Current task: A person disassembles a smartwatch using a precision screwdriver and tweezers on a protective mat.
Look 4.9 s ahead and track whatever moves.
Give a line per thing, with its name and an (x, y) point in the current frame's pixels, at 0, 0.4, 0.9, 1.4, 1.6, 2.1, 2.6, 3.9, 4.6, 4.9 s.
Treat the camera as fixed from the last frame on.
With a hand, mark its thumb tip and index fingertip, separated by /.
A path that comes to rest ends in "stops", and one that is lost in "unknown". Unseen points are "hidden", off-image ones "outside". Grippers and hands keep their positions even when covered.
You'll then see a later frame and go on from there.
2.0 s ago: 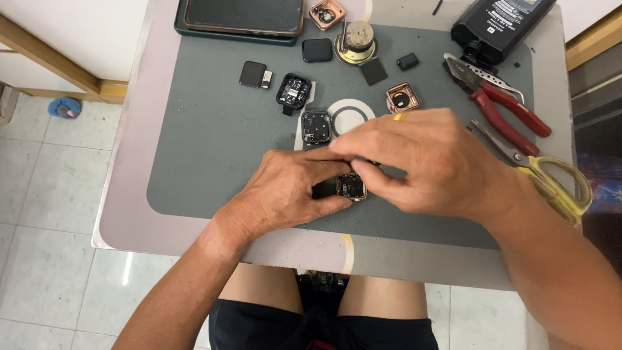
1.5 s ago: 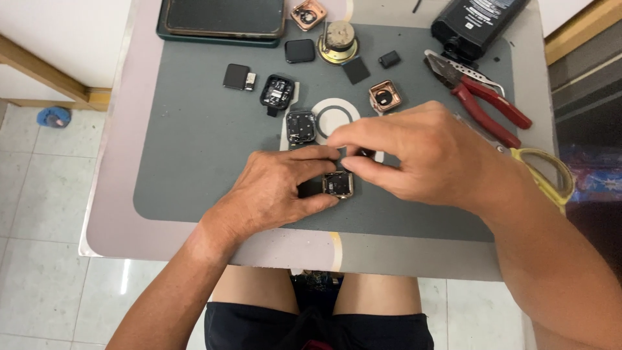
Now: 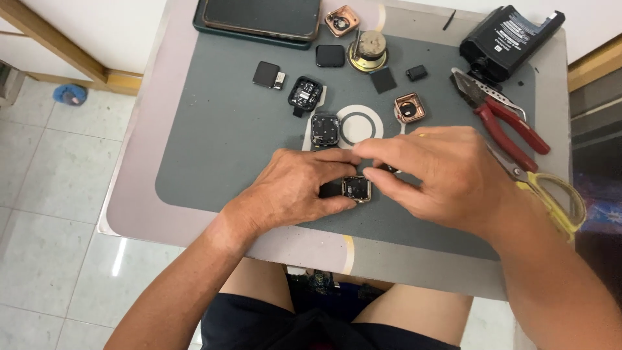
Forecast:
precision screwdriver: (387, 168) (380, 161) (392, 156) (391, 159) (395, 156) (387, 166) (387, 171) stops
right hand: (369, 160)/(361, 152) (360, 151)/(347, 146) (383, 168)/(376, 151) (381, 162)/(361, 145) (376, 160)/(368, 146) (370, 168)/(349, 149) (376, 167)/(348, 150) (380, 173)/(364, 129) (369, 176)/(349, 152) (370, 170)/(355, 152)

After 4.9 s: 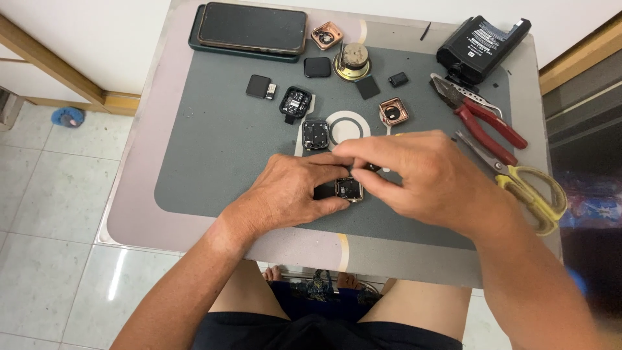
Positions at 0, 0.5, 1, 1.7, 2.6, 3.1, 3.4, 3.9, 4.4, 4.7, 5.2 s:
precision screwdriver: (372, 167) (372, 162) (374, 161) (374, 160) (375, 159) (378, 159) (378, 159) (373, 161) (381, 156) (381, 156) (374, 164)
right hand: (356, 167)/(340, 151) (360, 160)/(339, 146) (356, 161)/(343, 142) (363, 167)/(341, 141) (365, 162)/(343, 138) (353, 157)/(348, 139) (354, 159)/(349, 140) (363, 166)/(338, 144) (362, 156)/(352, 139) (361, 158)/(351, 140) (358, 162)/(339, 148)

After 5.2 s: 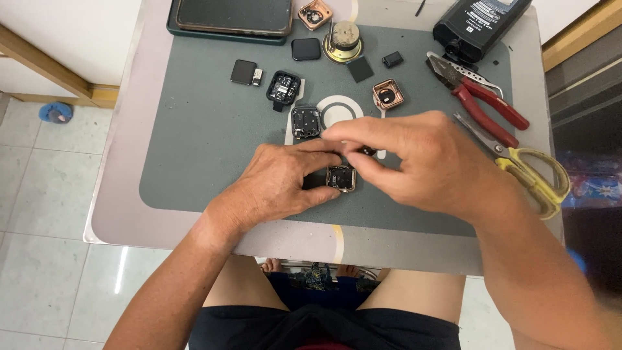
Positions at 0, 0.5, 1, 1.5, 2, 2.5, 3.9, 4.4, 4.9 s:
right hand: (350, 149)/(329, 135) (363, 145)/(334, 132) (349, 144)/(341, 134) (356, 152)/(330, 135) (355, 148)/(335, 123) (349, 133)/(349, 123) (349, 143)/(338, 126) (359, 146)/(332, 127) (351, 142)/(338, 129)

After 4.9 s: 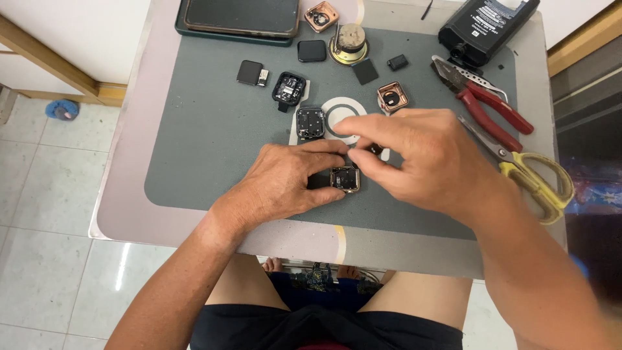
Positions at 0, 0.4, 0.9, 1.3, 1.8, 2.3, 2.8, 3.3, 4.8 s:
right hand: (355, 143)/(342, 130) (364, 149)/(334, 132) (357, 146)/(345, 124) (363, 152)/(342, 123) (356, 153)/(344, 135) (361, 156)/(340, 129) (356, 150)/(348, 129) (364, 153)/(339, 136) (369, 148)/(344, 126)

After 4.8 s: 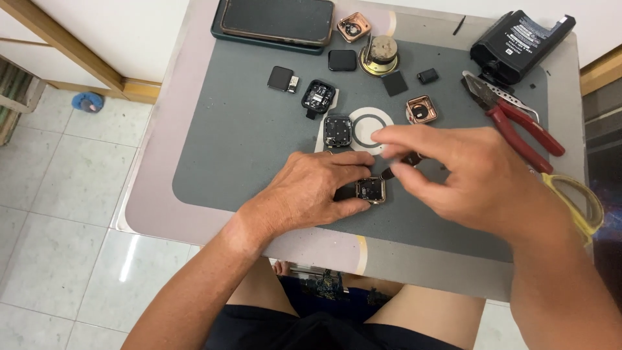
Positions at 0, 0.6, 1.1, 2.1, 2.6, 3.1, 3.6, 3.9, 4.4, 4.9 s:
right hand: (401, 162)/(379, 139) (398, 156)/(390, 136) (396, 169)/(375, 145) (401, 172)/(373, 140) (392, 159)/(390, 140) (398, 166)/(369, 148) (388, 161)/(379, 148) (388, 163)/(380, 145) (395, 166)/(374, 144) (396, 171)/(368, 146)

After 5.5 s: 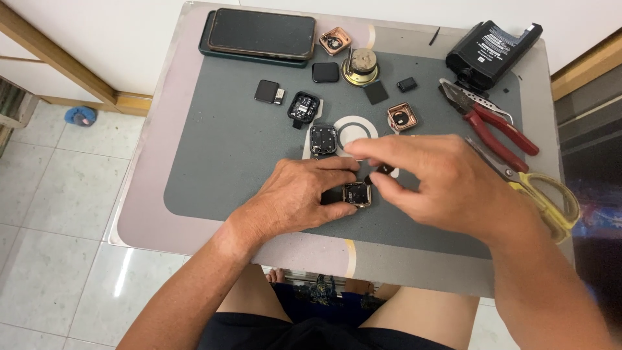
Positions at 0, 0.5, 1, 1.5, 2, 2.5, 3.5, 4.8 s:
right hand: (374, 172)/(350, 148) (365, 163)/(358, 150) (383, 166)/(353, 148) (368, 154)/(366, 150) (375, 158)/(358, 153) (365, 161)/(348, 156) (378, 176)/(349, 149) (369, 167)/(356, 149)

